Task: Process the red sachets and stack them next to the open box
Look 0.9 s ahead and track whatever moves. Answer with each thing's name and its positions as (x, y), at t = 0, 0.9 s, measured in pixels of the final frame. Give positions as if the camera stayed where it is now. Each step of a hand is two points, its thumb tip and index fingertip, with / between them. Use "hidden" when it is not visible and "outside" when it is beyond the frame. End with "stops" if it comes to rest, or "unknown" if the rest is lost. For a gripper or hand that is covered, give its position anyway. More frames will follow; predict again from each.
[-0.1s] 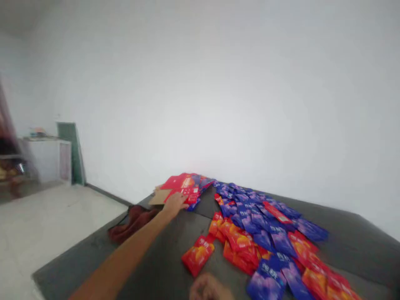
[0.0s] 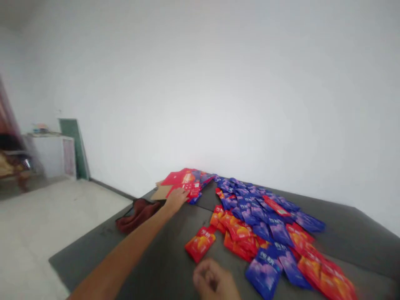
red printed cardboard box: (181, 183) (232, 233)
left hand: (189, 199)/(188, 193) (150, 270)/(173, 266)
right hand: (192, 276)/(194, 280) (354, 261)/(323, 260)

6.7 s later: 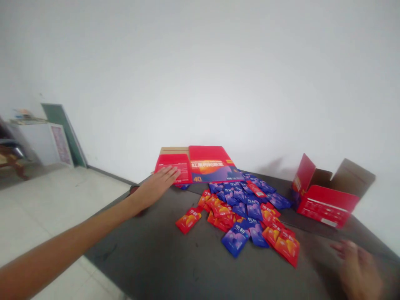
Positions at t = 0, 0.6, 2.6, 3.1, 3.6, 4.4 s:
red printed cardboard box: (197, 165) (276, 272) outside outside outside outside
left hand: (167, 185)/(179, 177) (183, 252)/(195, 229) (201, 256)/(217, 258) unknown
right hand: (349, 243)/(327, 233) outside unknown

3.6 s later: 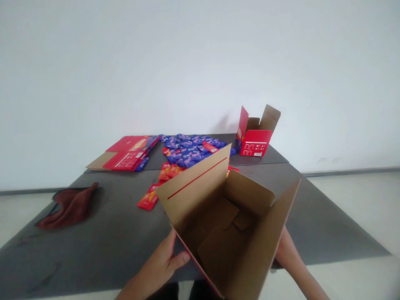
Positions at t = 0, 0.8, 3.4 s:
red printed cardboard box: (225, 225) (303, 227) (283, 171)
left hand: (187, 252)/(190, 233) (253, 261)/(248, 243) (261, 203)/(264, 185)

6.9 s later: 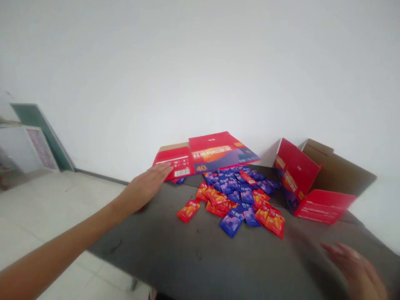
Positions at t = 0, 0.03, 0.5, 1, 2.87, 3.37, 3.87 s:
red printed cardboard box: (203, 156) (210, 165) (275, 286) (254, 254) (280, 278) outside outside
left hand: (161, 183)/(172, 172) (162, 190)/(175, 179) (190, 275)/(207, 271) (187, 231)/(196, 226) (227, 297)/(228, 275) outside/(334, 283) outside/(355, 283)
right hand: (370, 259)/(340, 242) (370, 259)/(340, 242) (337, 299)/(311, 293) (311, 277)/(313, 272) unknown

